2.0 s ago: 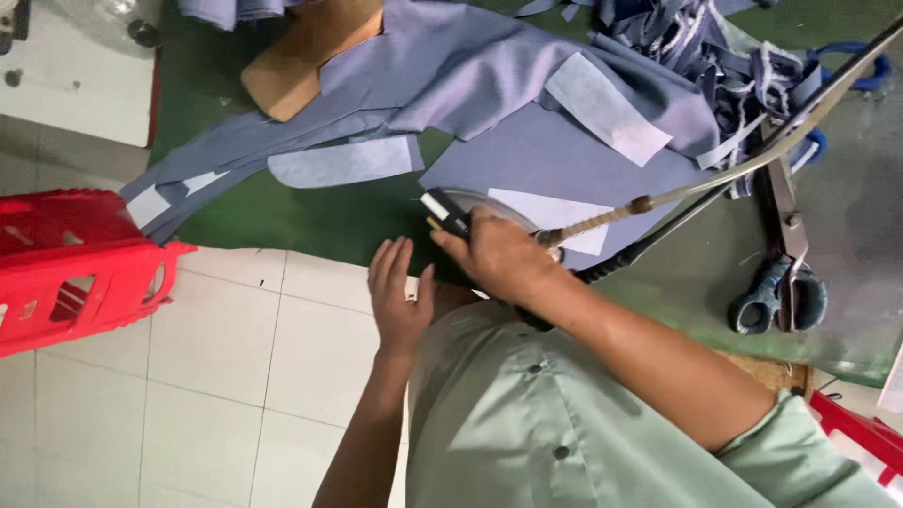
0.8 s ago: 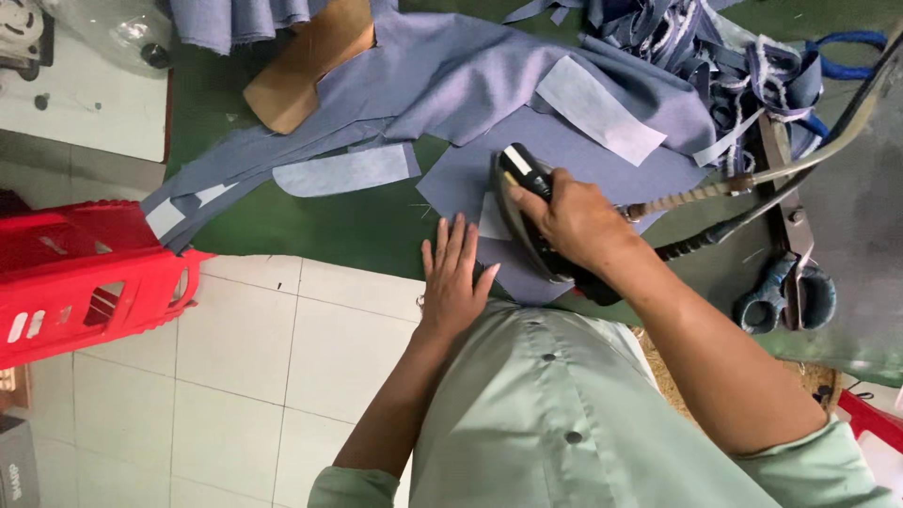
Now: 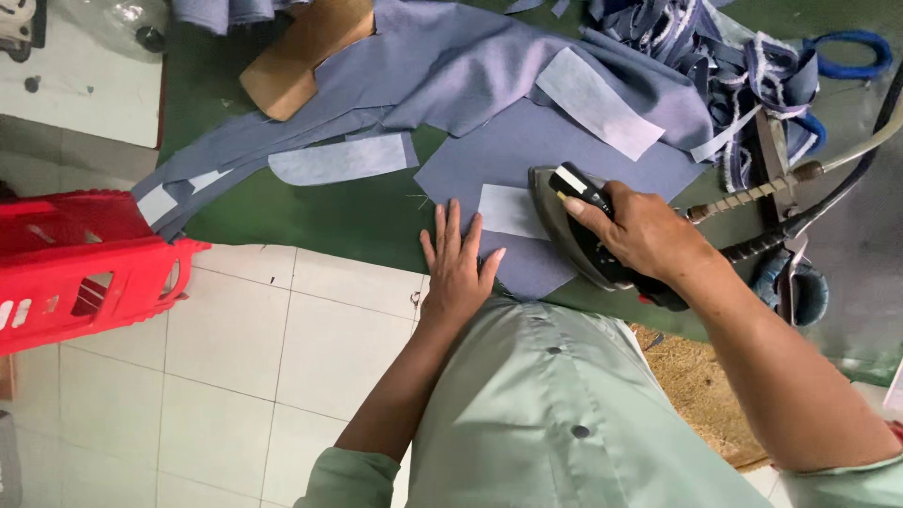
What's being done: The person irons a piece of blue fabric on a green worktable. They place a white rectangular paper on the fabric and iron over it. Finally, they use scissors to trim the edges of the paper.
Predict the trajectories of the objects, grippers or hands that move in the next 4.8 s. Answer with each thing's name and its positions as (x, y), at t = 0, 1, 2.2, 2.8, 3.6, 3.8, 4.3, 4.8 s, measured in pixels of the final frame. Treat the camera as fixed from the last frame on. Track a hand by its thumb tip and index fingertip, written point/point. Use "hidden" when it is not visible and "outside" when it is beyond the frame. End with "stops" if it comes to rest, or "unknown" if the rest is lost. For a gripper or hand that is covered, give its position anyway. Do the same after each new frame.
black steam iron: (604, 231) (550, 202) (525, 228) (619, 235) (721, 187) stops
white rectangular paper strip: (600, 103) (600, 103) (600, 103) (615, 117) (564, 282) (540, 275) (547, 212) (548, 213)
left hand: (502, 250)/(478, 215) (521, 288)/(505, 241) (444, 229)/(438, 203) (584, 115)/(606, 87) (540, 280)/(547, 276) (513, 269)/(517, 257) (492, 200)/(475, 166) (555, 272)/(543, 215)
right hand: (570, 199)/(602, 209) (485, 203)/(528, 198) (471, 235)/(506, 225) (590, 201)/(620, 220) (591, 279)/(601, 222) (568, 287)/(567, 276) (583, 225)/(604, 226) (582, 223)/(601, 225)

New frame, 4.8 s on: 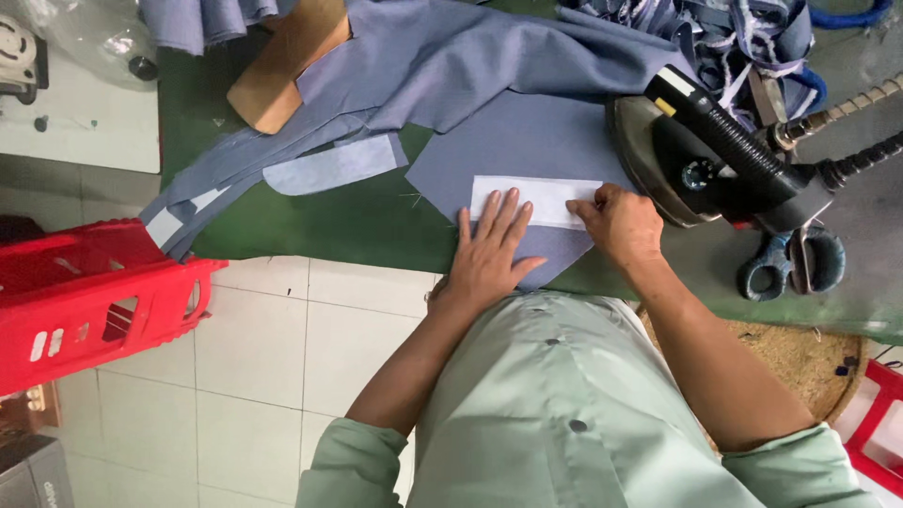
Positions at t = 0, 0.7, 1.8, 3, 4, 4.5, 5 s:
black steam iron: (710, 155) (710, 155) (609, 231) (507, 202) stops
left hand: (548, 260)/(530, 204) (548, 264)/(532, 207) (538, 265)/(508, 199) (449, 241)/(392, 205) (457, 242)/(398, 204) stops
right hand: (574, 209)/(595, 209) (581, 243)/(582, 211) (558, 235)/(592, 222) (435, 221)/(475, 201) stops

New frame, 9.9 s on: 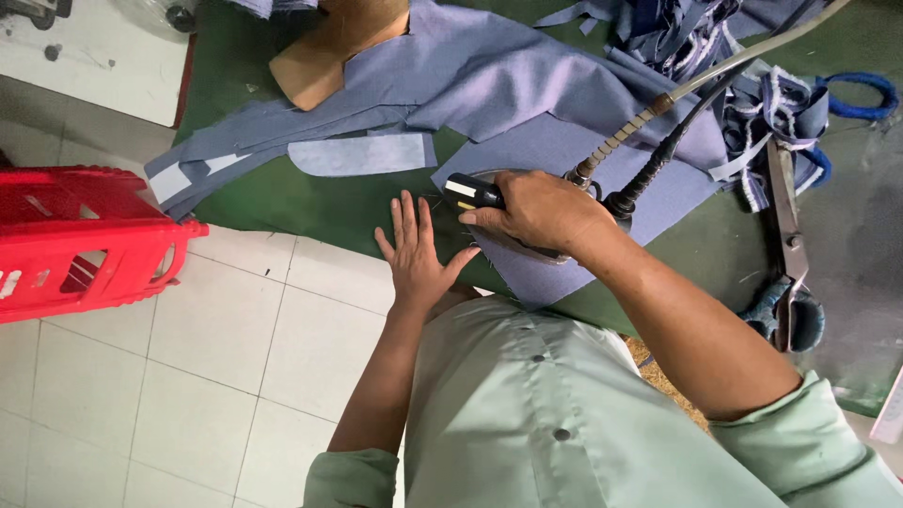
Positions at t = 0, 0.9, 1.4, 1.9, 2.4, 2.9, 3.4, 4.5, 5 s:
black steam iron: (529, 214) (528, 215) (534, 216) (607, 234) (651, 261) (606, 246) (580, 238) (566, 232) (566, 233)
left hand: (478, 250)/(424, 200) (477, 251)/(424, 201) (476, 249)/(422, 199) (548, 290)/(527, 225) (555, 288)/(536, 223) (516, 269)/(477, 213) (506, 267)/(459, 208) (507, 275)/(458, 209) (507, 275)/(457, 208)
right hand: (463, 217)/(503, 206) (463, 218)/(503, 205) (472, 217)/(511, 206) (561, 211)/(595, 212) (608, 244)/(639, 241) (559, 243)/(592, 235) (525, 236)/(561, 228) (508, 229)/(544, 220) (506, 230)/(545, 222)

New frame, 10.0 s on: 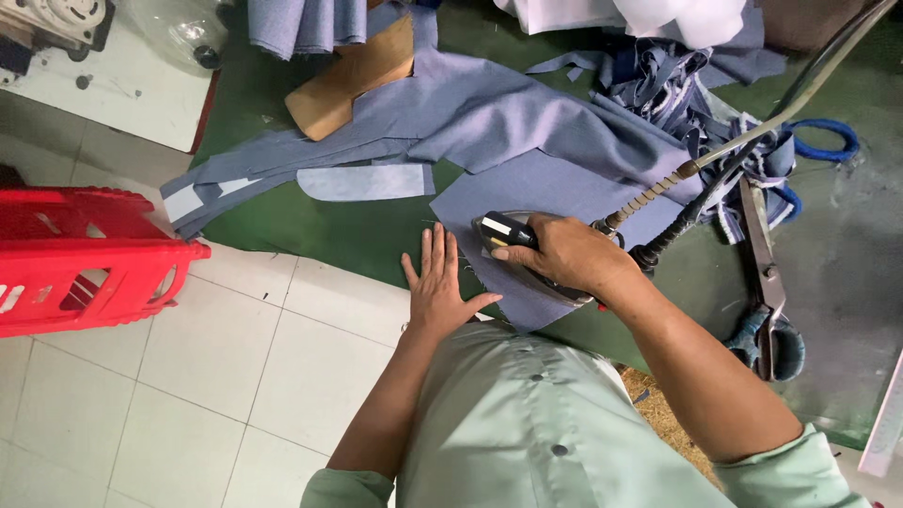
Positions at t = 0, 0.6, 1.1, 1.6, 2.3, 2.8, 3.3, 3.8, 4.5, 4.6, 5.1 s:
black steam iron: (555, 258) (555, 258) (554, 258) (555, 258) (554, 257) (533, 267) (544, 285) (572, 235) (541, 238) (538, 239) (509, 240)
left hand: (499, 296)/(454, 234) (498, 298)/(453, 234) (498, 298)/(453, 234) (499, 297)/(453, 234) (498, 297)/(454, 234) (459, 273)/(427, 232) (494, 278)/(464, 237) (519, 305)/(497, 251) (497, 305)/(468, 256) (489, 296)/(459, 252) (444, 284)/(430, 259)
right hand: (498, 253)/(533, 248) (496, 252)/(534, 249) (498, 254)/(533, 247) (495, 253)/(532, 247) (496, 252)/(532, 243) (473, 266)/(504, 259) (497, 267)/(529, 264) (527, 210)/(565, 212) (488, 224)/(526, 214) (483, 227)/(521, 220) (453, 236)/(489, 227)

